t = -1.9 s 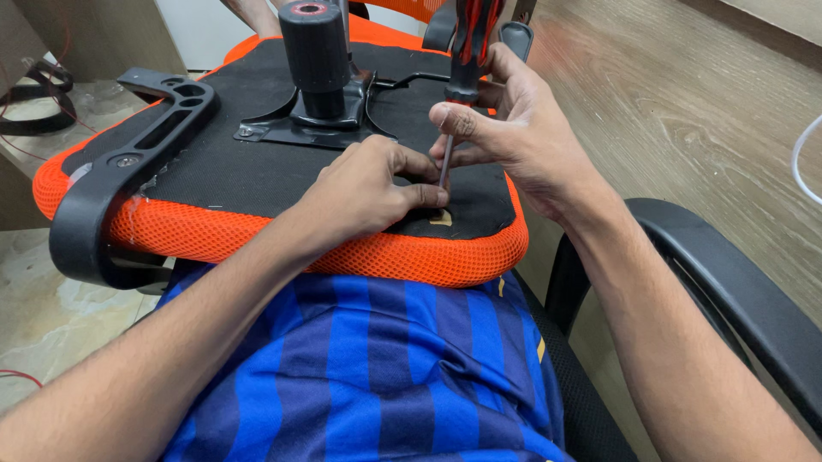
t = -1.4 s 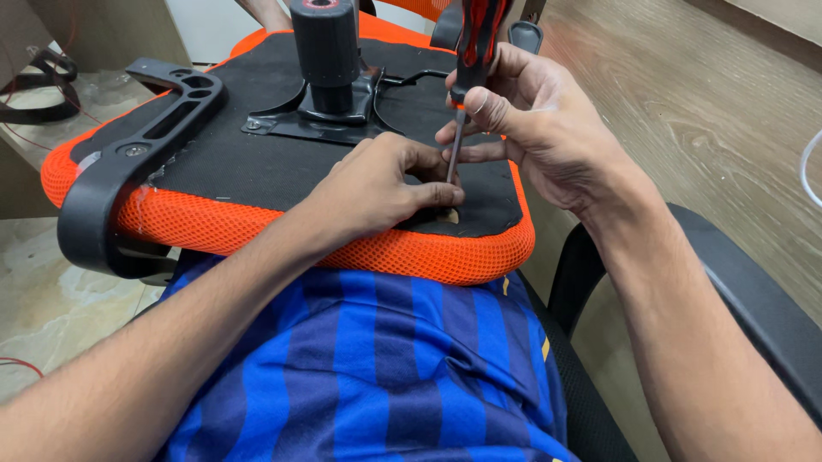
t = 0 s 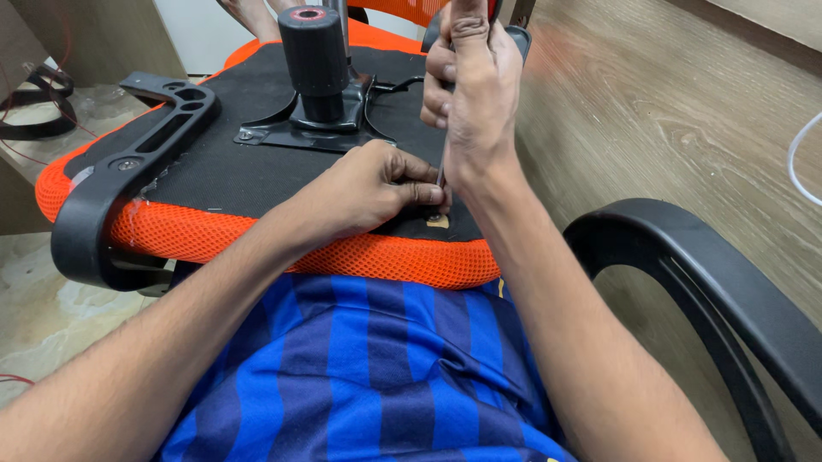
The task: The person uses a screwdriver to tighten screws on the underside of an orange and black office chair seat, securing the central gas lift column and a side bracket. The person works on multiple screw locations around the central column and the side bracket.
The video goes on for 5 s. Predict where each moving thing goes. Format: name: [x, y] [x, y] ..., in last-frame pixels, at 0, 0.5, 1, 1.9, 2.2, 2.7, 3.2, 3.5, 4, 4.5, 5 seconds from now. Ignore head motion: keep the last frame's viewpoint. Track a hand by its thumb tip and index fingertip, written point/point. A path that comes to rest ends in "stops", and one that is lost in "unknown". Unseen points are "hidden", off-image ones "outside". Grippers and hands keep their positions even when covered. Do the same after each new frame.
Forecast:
red and black screwdriver: [457, 74] [436, 70] [453, 75] [443, 78] [452, 72] [435, 48] [433, 57] [431, 59] [445, 60] [466, 65] [489, 67]
left hand: [442, 197]/[449, 200] [439, 195]/[443, 207] [442, 197]/[447, 199] [440, 201]/[442, 210] [440, 201]/[442, 216] [434, 193]/[435, 203] [440, 191]/[442, 210] [443, 192]/[447, 204] [480, 190]/[473, 185] [488, 192]/[476, 194] [481, 188]/[466, 184]
right hand: outside/[447, 48] outside/[423, 53] [482, 9]/[444, 47] outside/[437, 42] outside/[437, 40] [394, 9]/[404, 48] outside/[424, 54] [384, 6]/[405, 55] [398, 4]/[434, 71] [426, 11]/[448, 62] [458, 8]/[468, 47]

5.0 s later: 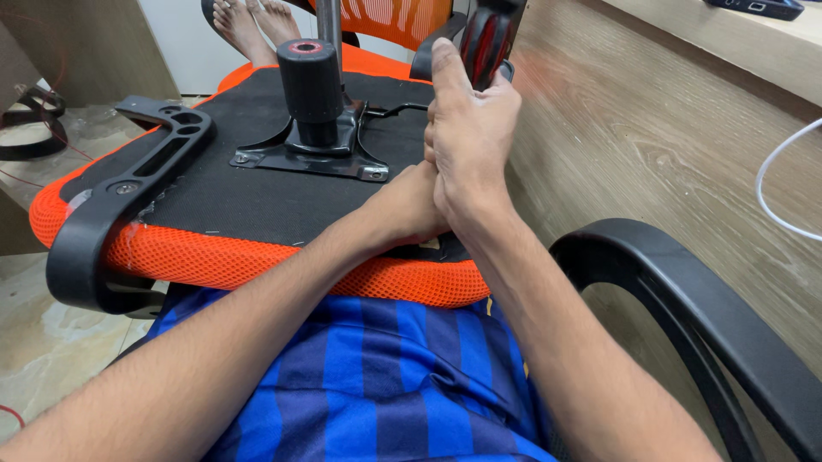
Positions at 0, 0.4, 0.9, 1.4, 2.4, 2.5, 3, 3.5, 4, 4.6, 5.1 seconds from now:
red and black screwdriver: [471, 100] [458, 100] [462, 103] [458, 94] [430, 132] [431, 134] [415, 149] stops
left hand: [468, 208]/[454, 205] [468, 188]/[460, 202] [465, 195]/[473, 212] [450, 188]/[458, 198] [387, 161]/[368, 106] [386, 159]/[367, 106] [351, 164]/[370, 150] [367, 176]/[360, 164] [377, 174]/[366, 155] stops
right hand: [442, 48]/[451, 82] [448, 44]/[443, 81] [437, 21]/[461, 71] [423, 16]/[439, 62] [395, 151]/[394, 151] [393, 157]/[391, 151] [387, 162]/[387, 140] [364, 164]/[384, 149] [378, 163]/[386, 141] [376, 166]/[388, 158] [375, 164]/[389, 158]

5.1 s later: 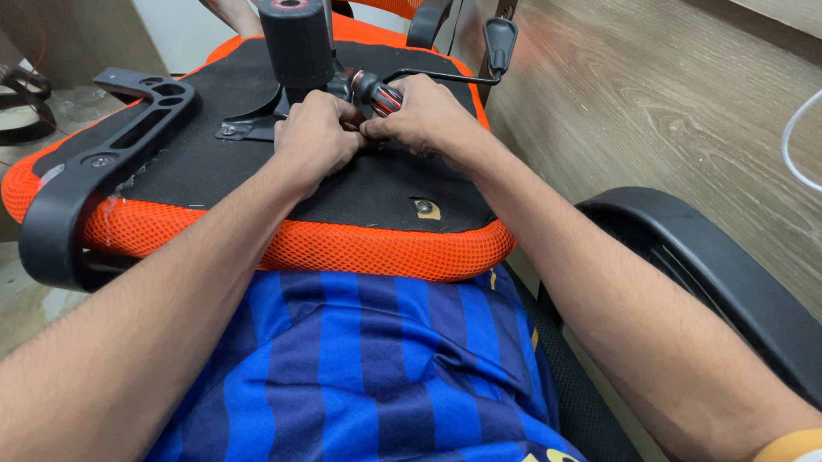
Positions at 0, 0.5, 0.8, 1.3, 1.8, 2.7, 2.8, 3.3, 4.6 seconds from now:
red and black screwdriver: [410, 113] [408, 115] [408, 115] [412, 118] [411, 119] [421, 3] [419, 2] [399, 2] [387, 1]
left hand: [370, 140]/[364, 129] [367, 143]/[367, 129] [373, 145]/[367, 129] [364, 139]/[365, 127] [368, 144]/[365, 130] [353, 126]/[387, 105] [353, 124]/[385, 101] [380, 112]/[384, 98] [381, 103]/[387, 98]
right hand: [370, 134]/[385, 128] [364, 131]/[386, 128] [372, 135]/[387, 128] [371, 135]/[387, 128] [370, 129]/[389, 132] outside outside outside [369, 5]/outside

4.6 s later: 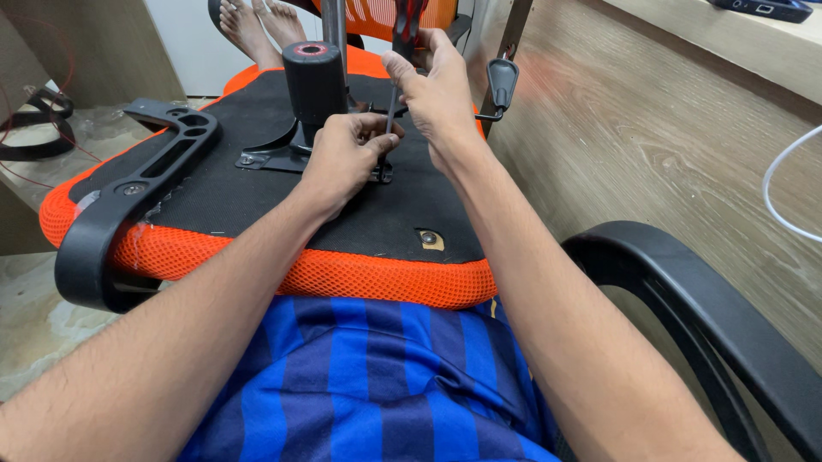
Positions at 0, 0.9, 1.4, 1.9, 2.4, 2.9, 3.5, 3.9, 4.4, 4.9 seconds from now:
red and black screwdriver: [402, 51] [379, 54] [373, 54] [383, 57] [391, 63] [388, 42] [394, 33] [394, 34] [391, 35] [384, 37]
left hand: [393, 139]/[398, 135] [379, 144]/[382, 138] [380, 149]/[381, 149] [380, 148]/[389, 148] [385, 148]/[397, 147] [394, 146]/[393, 143] [387, 146]/[393, 145] [389, 145]/[395, 143] [389, 145]/[394, 147] [390, 144]/[395, 151]
right hand: [386, 56]/[400, 34] [358, 63]/[375, 49] [357, 65]/[373, 40] [372, 61]/[371, 43] [384, 65]/[383, 63] [397, 51]/[373, 48] [395, 50]/[381, 47] [383, 53]/[386, 48] [377, 54]/[377, 52] [377, 57]/[371, 59]

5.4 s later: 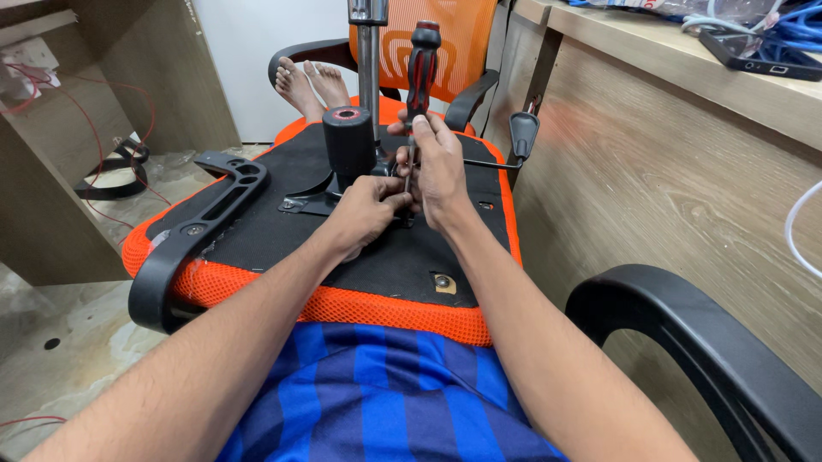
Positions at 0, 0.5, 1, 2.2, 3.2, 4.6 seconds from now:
red and black screwdriver: [417, 108] [412, 108] [422, 110] [392, 110] [417, 110] [423, 110]
right hand: [414, 117]/[404, 117] [398, 124]/[411, 116] [403, 122]/[419, 114] [395, 128]/[398, 116] [401, 124]/[416, 119] [405, 121]/[420, 121]

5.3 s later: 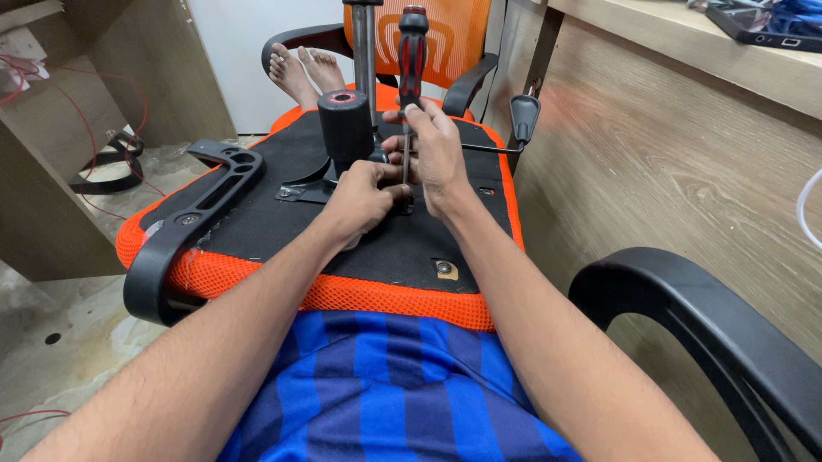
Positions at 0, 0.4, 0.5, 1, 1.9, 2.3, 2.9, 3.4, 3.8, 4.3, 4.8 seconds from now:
red and black screwdriver: [410, 95] [413, 98] [411, 100] [409, 103] [409, 102] [419, 111] [420, 111] [420, 108] [402, 108] [413, 109] [398, 108]
right hand: [411, 108]/[400, 105] [404, 114]/[408, 102] [410, 112]/[402, 102] [411, 112]/[398, 107] [402, 111]/[394, 103] [388, 116]/[398, 106] [398, 111]/[402, 113] [407, 108]/[403, 107] [387, 121]/[394, 111] [385, 127]/[395, 109] [406, 115]/[405, 97]

